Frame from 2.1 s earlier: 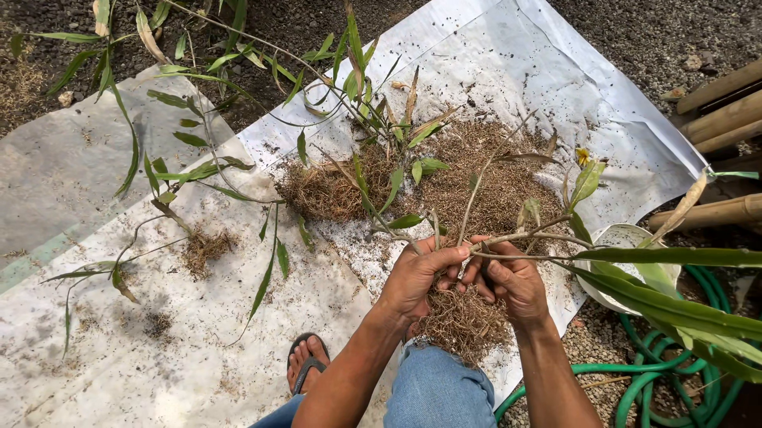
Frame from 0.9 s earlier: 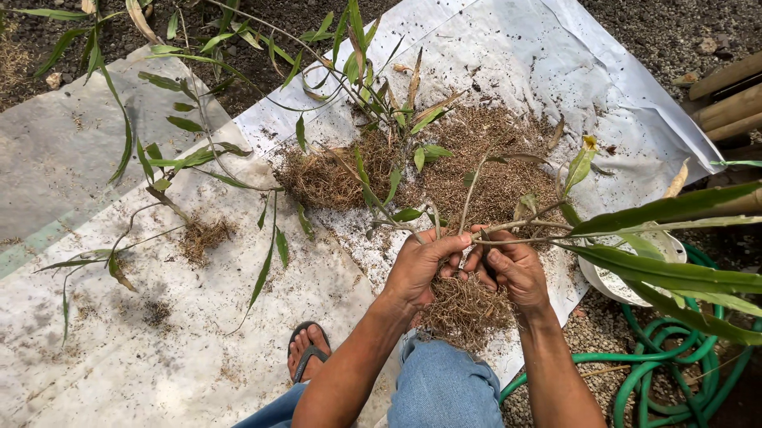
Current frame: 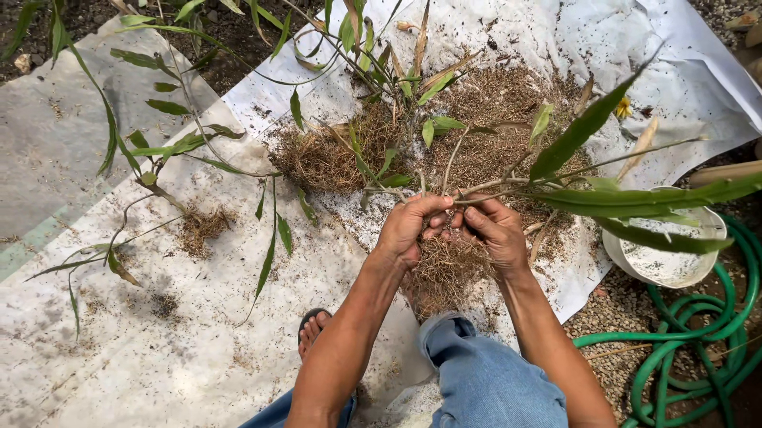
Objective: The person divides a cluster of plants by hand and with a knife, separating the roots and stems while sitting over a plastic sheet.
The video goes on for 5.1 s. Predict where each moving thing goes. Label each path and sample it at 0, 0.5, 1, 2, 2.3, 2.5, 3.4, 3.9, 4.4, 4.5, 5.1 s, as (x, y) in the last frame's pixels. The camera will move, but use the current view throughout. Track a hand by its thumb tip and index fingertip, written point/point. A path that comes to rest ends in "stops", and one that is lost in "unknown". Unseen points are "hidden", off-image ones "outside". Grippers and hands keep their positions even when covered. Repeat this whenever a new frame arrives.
leafy plant cluster with root ball: (448, 231) (441, 228) (444, 227) (437, 215) (426, 199) (430, 216) (418, 206) (426, 214) (426, 220) stops
left hand: (450, 200)/(448, 205) (437, 200)/(436, 205) (438, 201)/(436, 207) (429, 195)/(436, 203) (436, 199)/(428, 203) (424, 194)/(420, 199) (420, 198)/(414, 201) (421, 202)/(420, 195) (436, 211)/(430, 206) (437, 212)/(431, 206) (437, 218)/(432, 213)
right hand: (469, 210)/(461, 195) (454, 205)/(447, 193) (453, 204)/(446, 191) (441, 199)/(436, 187) (444, 200)/(435, 186) (436, 195)/(428, 177) (431, 201)/(423, 185) (464, 212)/(458, 183) (462, 185)/(448, 189) (463, 186)/(448, 190) (459, 188)/(445, 197)

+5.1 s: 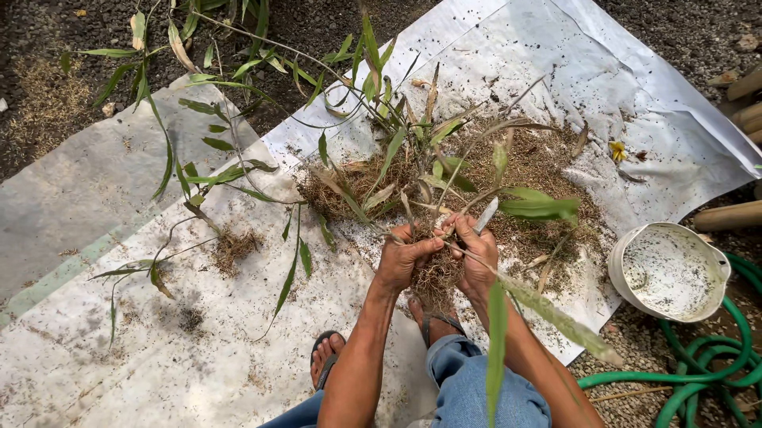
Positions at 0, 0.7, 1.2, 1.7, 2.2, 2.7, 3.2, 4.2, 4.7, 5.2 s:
leafy plant cluster with root ball: (433, 247) (427, 247) (388, 216) (410, 209) (403, 214) (385, 222) (374, 227) (379, 184) (345, 149) (388, 231)
small leafy stem cutting: hidden hidden (600, 213) (656, 233) (651, 247) (596, 228) (568, 236) (551, 259) stops
black-handled knife: (477, 227) hidden hidden hidden hidden (509, 291) (506, 301) (532, 296) (549, 293) (511, 243)
left hand: (442, 241)/(438, 238) (435, 239)/(434, 232) (417, 221)/(412, 197) (431, 221)/(420, 200) (398, 220)/(409, 195) (384, 232)/(396, 208) (373, 233)/(372, 220) (369, 184)/(375, 180) (322, 109)/(330, 97) (402, 177)/(436, 162)
right hand: (461, 216)/(450, 224) (474, 222)/(467, 222) (527, 230)/(527, 226) (559, 261)/(569, 254) (552, 275)/(555, 271) (507, 260)/(510, 255) (500, 275)/(504, 270) (504, 294)/(507, 290) (532, 296)/(529, 301) (488, 246)/(489, 236)

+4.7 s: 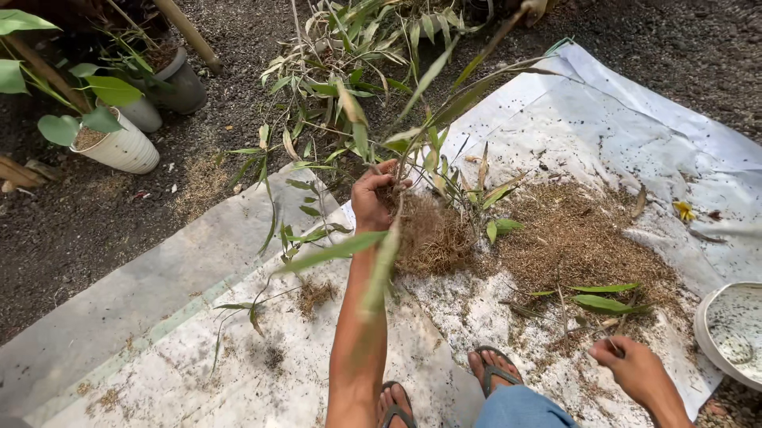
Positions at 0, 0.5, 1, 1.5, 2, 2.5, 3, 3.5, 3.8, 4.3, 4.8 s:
leafy plant cluster with root ball: (407, 208) (441, 268) (463, 288) (471, 262) (480, 262) (473, 267) (466, 254) (460, 234) (451, 229) (439, 226) (440, 228)
black-handled knife: (613, 347) (556, 285) (520, 283) (537, 264) (536, 257) (539, 266) (551, 270) (559, 276) (567, 284) (628, 313) (606, 291)
left hand: (390, 180)/(396, 171) (450, 224)/(478, 213) (461, 265)/(511, 259) (479, 261)/(481, 231) (489, 250)/(492, 253) (473, 245)/(476, 249) (492, 251)/(484, 248) (461, 236)/(461, 229) (451, 230)/(448, 225) (446, 225)/(448, 229) (440, 225)/(443, 225)
right hand: (594, 349)/(593, 357) (533, 288)/(534, 279) (513, 251)/(514, 240) (542, 234)/(540, 237) (531, 242)/(534, 241) (531, 246)/(528, 238) (536, 257)/(541, 245) (538, 272)/(542, 261) (547, 275)/(548, 265) (610, 293)/(610, 284) (604, 273)/(580, 255)

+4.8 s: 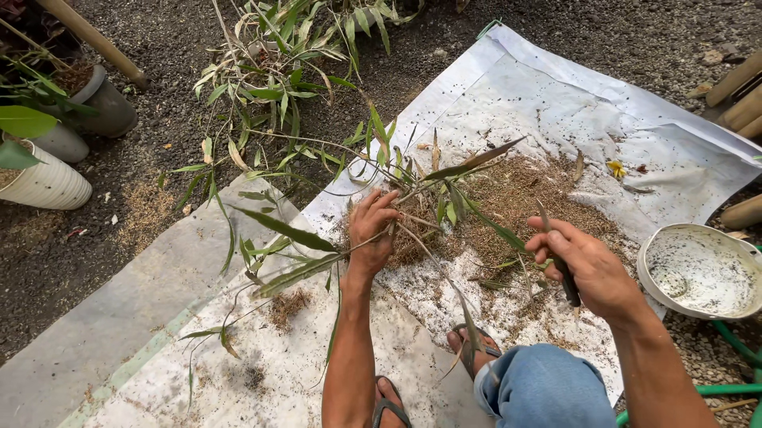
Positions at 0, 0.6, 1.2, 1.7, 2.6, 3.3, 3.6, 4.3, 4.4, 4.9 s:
leafy plant cluster with root ball: (399, 220) (393, 223) (386, 228) (393, 231) (401, 227) (404, 226) (405, 224) (412, 225) (412, 227) (409, 232)
black-handled knife: (557, 254) (550, 235) (509, 215) (519, 201) (455, 242) (460, 239) (461, 238) (465, 240) (463, 241) (458, 244)
left hand: (398, 217)/(401, 216) (385, 224)/(380, 222) (389, 228)/(379, 218) (390, 232)/(381, 203) (395, 228)/(405, 202) (409, 231)/(408, 201) (414, 236)/(413, 200) (405, 226)/(422, 208) (414, 224)/(424, 209) (413, 220)/(416, 223)
right hand: (553, 238)/(530, 225) (543, 220)/(518, 190) (501, 195)/(471, 162) (514, 182)/(494, 150) (444, 220)/(441, 206) (448, 217)/(439, 200) (450, 218)/(437, 200) (451, 220)/(437, 203) (449, 223)/(436, 204) (440, 226)/(431, 209)

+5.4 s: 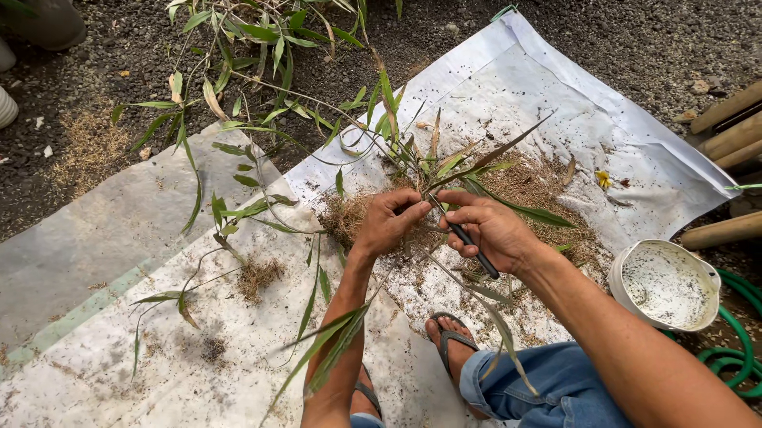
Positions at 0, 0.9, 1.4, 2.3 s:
left hand: (429, 203)/(425, 214) (428, 205)/(419, 226) (431, 205)/(425, 223) (412, 207)/(432, 206)

